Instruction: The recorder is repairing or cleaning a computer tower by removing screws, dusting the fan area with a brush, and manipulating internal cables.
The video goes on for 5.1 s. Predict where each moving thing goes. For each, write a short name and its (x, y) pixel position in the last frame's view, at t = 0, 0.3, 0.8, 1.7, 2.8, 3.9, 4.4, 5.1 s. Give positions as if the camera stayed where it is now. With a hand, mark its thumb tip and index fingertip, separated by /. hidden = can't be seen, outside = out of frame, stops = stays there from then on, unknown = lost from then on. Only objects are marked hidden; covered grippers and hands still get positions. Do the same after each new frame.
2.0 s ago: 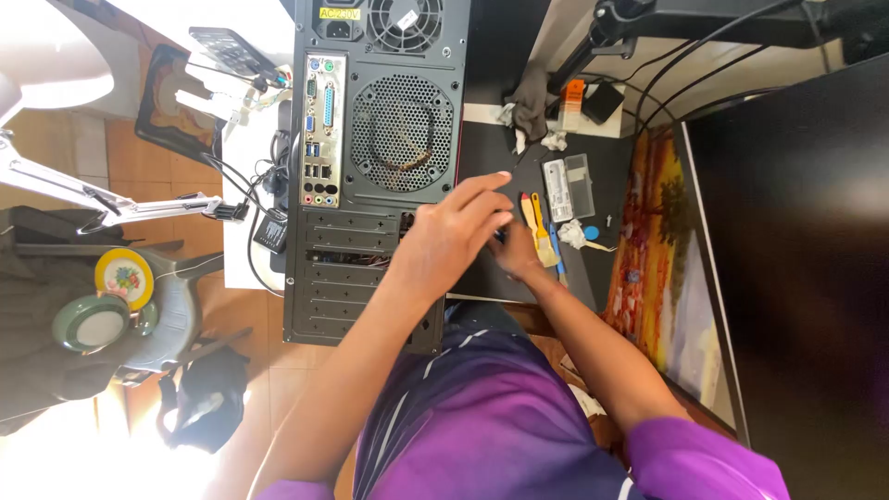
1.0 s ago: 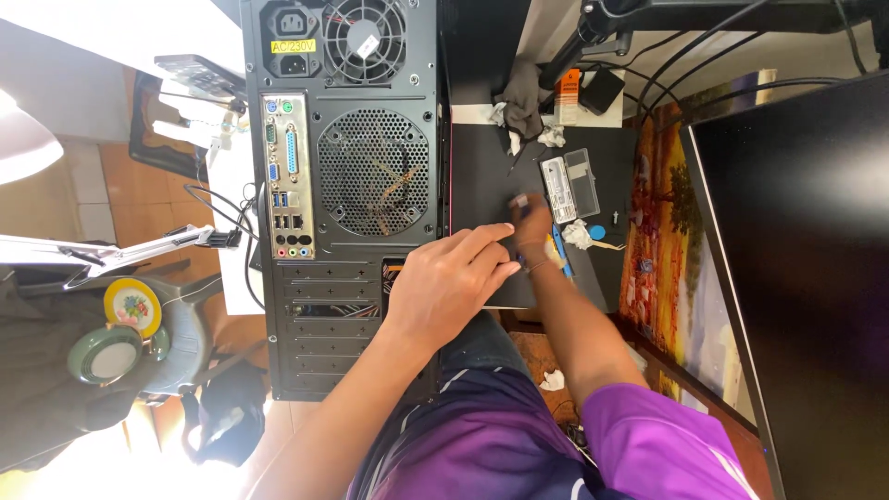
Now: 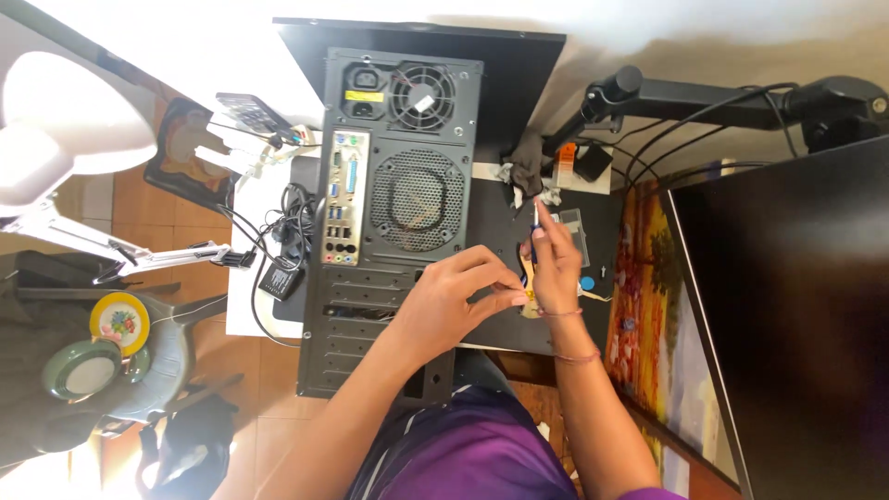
blue-handled screwdriver: (536, 218) (550, 178) (545, 97) (533, 88) (408, 51) (448, 49) (478, 51) (463, 49)
left hand: (522, 300)/(513, 287) (435, 228)/(435, 207) (353, 74)/(351, 62) (352, 93)/(340, 71) (323, 72)/(324, 65) (297, 51)/(297, 41) (324, 55)/(332, 58) (357, 100)/(347, 90)
right hand: (537, 231)/(536, 204) (528, 181)/(546, 161) (519, 85)/(527, 105) (531, 83)/(514, 92) (388, 55)/(395, 51) (436, 47)/(427, 58) (463, 50)/(453, 63) (449, 48)/(438, 61)

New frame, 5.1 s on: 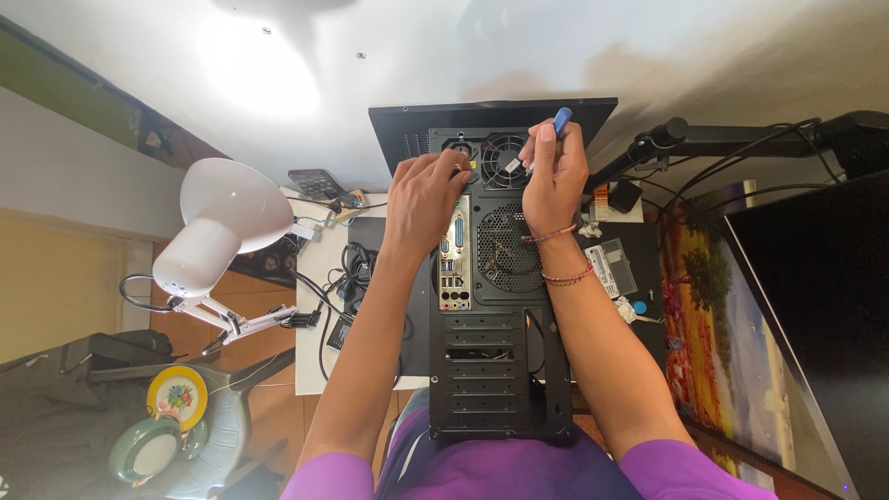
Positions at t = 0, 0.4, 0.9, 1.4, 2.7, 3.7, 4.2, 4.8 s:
blue-handled screwdriver: (557, 126) (549, 126) (527, 122) (492, 124) (491, 125) (469, 114) (457, 113) (460, 111)
left hand: (471, 172)/(462, 165) (476, 168)/(470, 162) (466, 149)/(461, 147) (458, 141)/(448, 128) (460, 157)/(456, 111) (455, 155)/(452, 141) stops
right hand: (548, 127)/(533, 136) (541, 128)/(527, 136) (513, 125)/(509, 123) (469, 125)/(467, 129) (475, 129)/(475, 115) (462, 129)/(463, 112) (457, 129)/(469, 115) (456, 122)/(467, 110)

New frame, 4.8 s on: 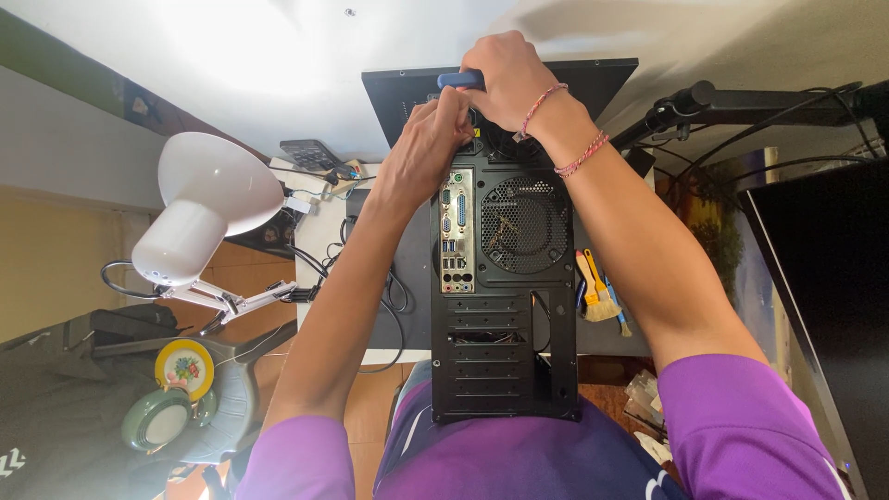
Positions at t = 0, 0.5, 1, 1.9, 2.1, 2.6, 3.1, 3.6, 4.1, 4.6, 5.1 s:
blue-handled screwdriver: (463, 81) (470, 79) (467, 85) (477, 82) (478, 94) (464, 90) (472, 86) (468, 89) (463, 89) (483, 83) (477, 87)

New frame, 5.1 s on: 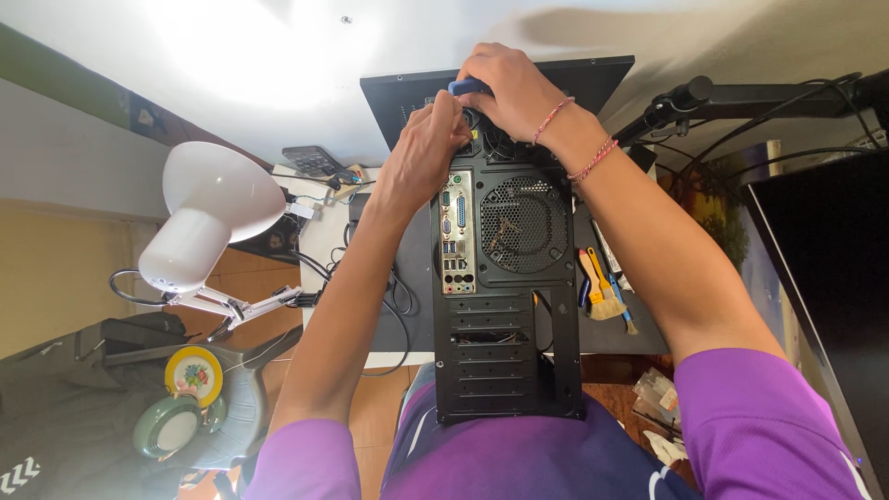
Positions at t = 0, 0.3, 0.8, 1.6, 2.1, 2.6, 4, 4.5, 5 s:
blue-handled screwdriver: (471, 87) (466, 88) (468, 96) (473, 96) (466, 103) (473, 104) (484, 68) (485, 66) (471, 100)
left hand: (464, 134)/(454, 115) (461, 133)/(456, 113) (461, 133)/(449, 121) (461, 133)/(448, 122) (462, 140)/(448, 127) (462, 139)/(447, 130) (462, 142)/(444, 129) (461, 138)/(448, 133) (460, 139)/(455, 126)
right hand: (461, 102)/(468, 87) (463, 102)/(464, 85) (464, 106)/(471, 94) (460, 105)/(462, 93) (463, 113)/(467, 101) (461, 113)/(462, 103) (464, 71)/(466, 58) (468, 67)/(469, 55) (461, 111)/(464, 95)

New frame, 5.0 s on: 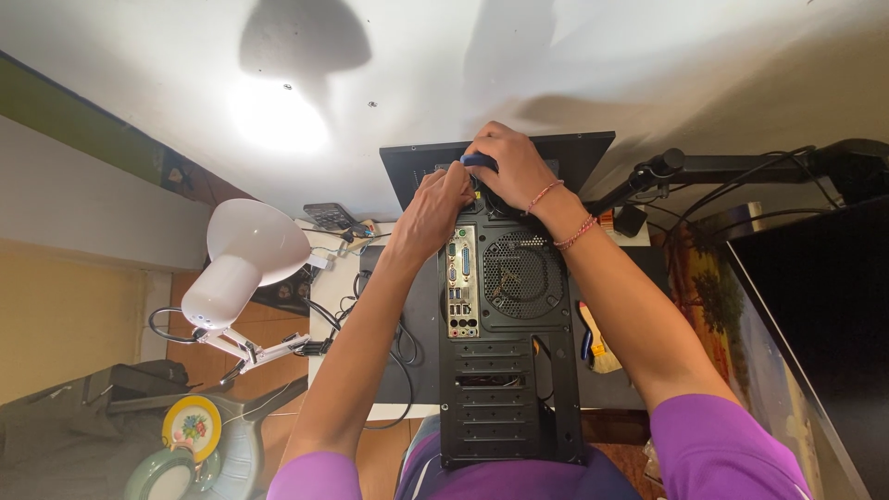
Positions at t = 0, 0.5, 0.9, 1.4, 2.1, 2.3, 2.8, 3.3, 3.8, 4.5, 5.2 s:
blue-handled screwdriver: (478, 161) (471, 159) (472, 155) (490, 196) (496, 200) (542, 165) (587, 188) hidden hidden hidden (476, 129)
right hand: (469, 170)/(472, 157) (476, 169)/(472, 158) (466, 165)/(476, 153) (476, 208)/(483, 190) (486, 205)/(487, 194) (524, 163)/(525, 156) (573, 181)/(568, 203) (546, 224)/(531, 222) (538, 236)/(526, 236) (540, 226)/(525, 230) (473, 124)/(474, 129)

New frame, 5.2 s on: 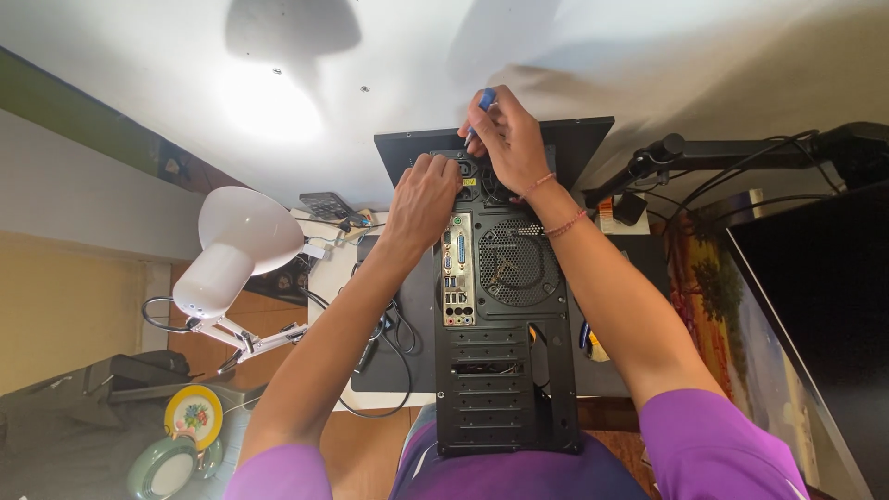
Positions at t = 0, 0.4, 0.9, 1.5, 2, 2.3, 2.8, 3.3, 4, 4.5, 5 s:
blue-handled screwdriver: (479, 114) (470, 124) (468, 125) (469, 125) (465, 129) (462, 130) stops
right hand: (476, 109)/(477, 115) (465, 120)/(466, 120) (460, 123)/(465, 126) (459, 125)/(464, 127) (454, 131)/(459, 128) (449, 133)/(449, 111) (444, 129)/(434, 105) (453, 129)/(431, 96) (455, 131)/(434, 103) (453, 127)/(434, 97) (454, 131)/(456, 121)

